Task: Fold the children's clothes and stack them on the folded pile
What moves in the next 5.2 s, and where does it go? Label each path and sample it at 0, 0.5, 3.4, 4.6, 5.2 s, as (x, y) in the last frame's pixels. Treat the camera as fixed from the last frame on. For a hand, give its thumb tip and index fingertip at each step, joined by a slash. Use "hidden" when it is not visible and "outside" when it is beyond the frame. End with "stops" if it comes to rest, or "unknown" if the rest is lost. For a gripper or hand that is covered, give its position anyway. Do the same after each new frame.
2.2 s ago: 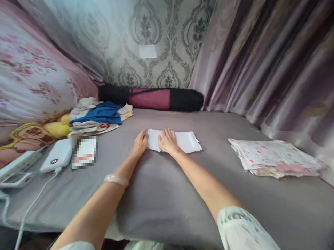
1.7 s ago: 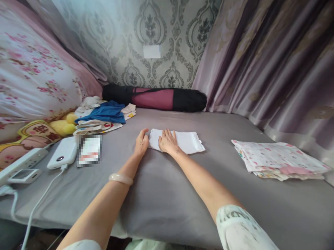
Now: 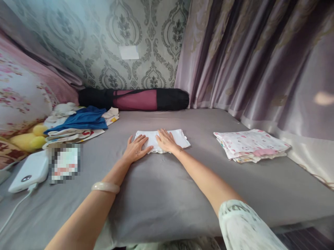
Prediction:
folded white garment: (161, 140) (161, 140) (166, 136) (247, 136) (246, 140)
left hand: (152, 147)/(150, 138) (152, 147)/(150, 139) (154, 128)/(150, 127) (232, 133)/(228, 134) (231, 138)/(226, 137)
right hand: (157, 136)/(158, 131) (168, 136)/(170, 132) (191, 132)/(191, 132) (280, 121)/(283, 121) (278, 127)/(278, 127)

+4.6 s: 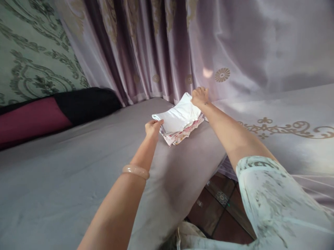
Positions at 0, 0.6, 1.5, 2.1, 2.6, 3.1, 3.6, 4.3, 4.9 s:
blue Pepsi T-shirt: outside outside outside outside outside outside outside outside (19, 167)
left hand: (163, 121)/(160, 123) (165, 124)/(162, 126) (177, 129)/(170, 123) (112, 149)/(104, 142) (53, 175)/(49, 173) (35, 180)/(41, 178) outside outside outside
right hand: (190, 97)/(193, 96) (192, 102)/(193, 101) (185, 115)/(186, 112) unknown

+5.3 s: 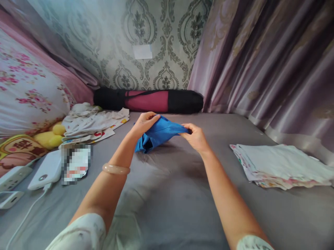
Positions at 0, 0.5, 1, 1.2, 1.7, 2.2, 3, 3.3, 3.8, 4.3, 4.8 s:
blue Pepsi T-shirt: (159, 133) (170, 133) (184, 133) (179, 148) (173, 151) (173, 149) (177, 146) (176, 132) (173, 125) (176, 119) (176, 120)
left hand: (163, 116)/(161, 121) (162, 134)/(167, 124) (169, 122)/(169, 120) (178, 132)/(177, 132) (180, 135)/(181, 138) (156, 158)/(156, 155) (144, 128)/(147, 126) (139, 101)/(141, 99) (133, 63)/(139, 66) (143, 70)/(146, 75) (145, 76)/(147, 76)
right hand: (177, 133)/(179, 130) (195, 122)/(198, 121) (217, 121)/(219, 112) (210, 141)/(209, 135) (185, 139)/(181, 138) (189, 138)/(189, 136) (206, 132)/(201, 132) (225, 106)/(218, 104) (230, 78)/(231, 81) (226, 74)/(227, 79) (217, 80)/(218, 82)

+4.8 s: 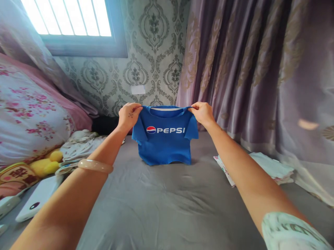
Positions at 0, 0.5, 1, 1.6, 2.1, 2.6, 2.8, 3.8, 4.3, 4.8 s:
blue Pepsi T-shirt: (165, 138) (164, 138) (159, 143) (160, 190) (162, 186) (159, 169) (159, 175) (159, 175) (159, 174) (159, 172)
left hand: (141, 108)/(142, 108) (139, 113)/(141, 112) (120, 112)/(122, 106) (135, 128)/(136, 128) (145, 143)/(146, 143) (145, 136)/(145, 136) (146, 141)/(146, 142) (148, 141)/(145, 144) unknown
right hand: (188, 109)/(189, 110) (189, 112)/(186, 111) (197, 110)/(196, 109) (184, 127)/(183, 127) (179, 143)/(179, 144) (173, 137)/(174, 137) (172, 140)/(173, 140) (169, 140)/(171, 142) (183, 145)/(184, 145) (188, 142)/(188, 142)

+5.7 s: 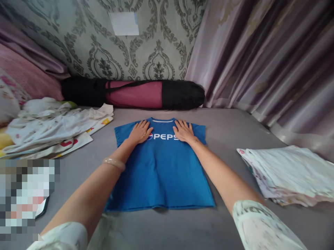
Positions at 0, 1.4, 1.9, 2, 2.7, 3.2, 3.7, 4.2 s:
blue Pepsi T-shirt: (161, 160) (159, 155) (160, 157) (160, 156) (163, 159) (164, 166) (162, 166) (162, 170)
left hand: (152, 129)/(150, 123) (203, 199)/(202, 196) (214, 204)/(211, 205) (215, 206)/(212, 205) (118, 197)/(113, 189) (119, 225)/(117, 208) (112, 216)/(115, 189) (110, 208)/(113, 192)
right hand: (174, 127)/(175, 121) (198, 148)/(190, 146) (197, 146)/(191, 147) (198, 147)/(191, 146) (206, 177)/(215, 191) (206, 192)/(221, 206) (204, 190)/(219, 202) (204, 191)/(219, 203)

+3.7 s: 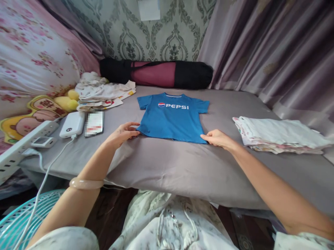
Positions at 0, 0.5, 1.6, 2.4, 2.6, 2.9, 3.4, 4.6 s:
left hand: (142, 133)/(141, 125) (141, 130)/(141, 125) (138, 132)/(130, 134) (160, 114)/(154, 109) (160, 114)/(155, 109) (166, 125)/(163, 117) (159, 135)/(157, 124) (164, 113)/(159, 108)
right hand: (200, 136)/(209, 143) (200, 137)/(209, 142) (202, 139)/(212, 143) (184, 116)/(189, 111) unknown

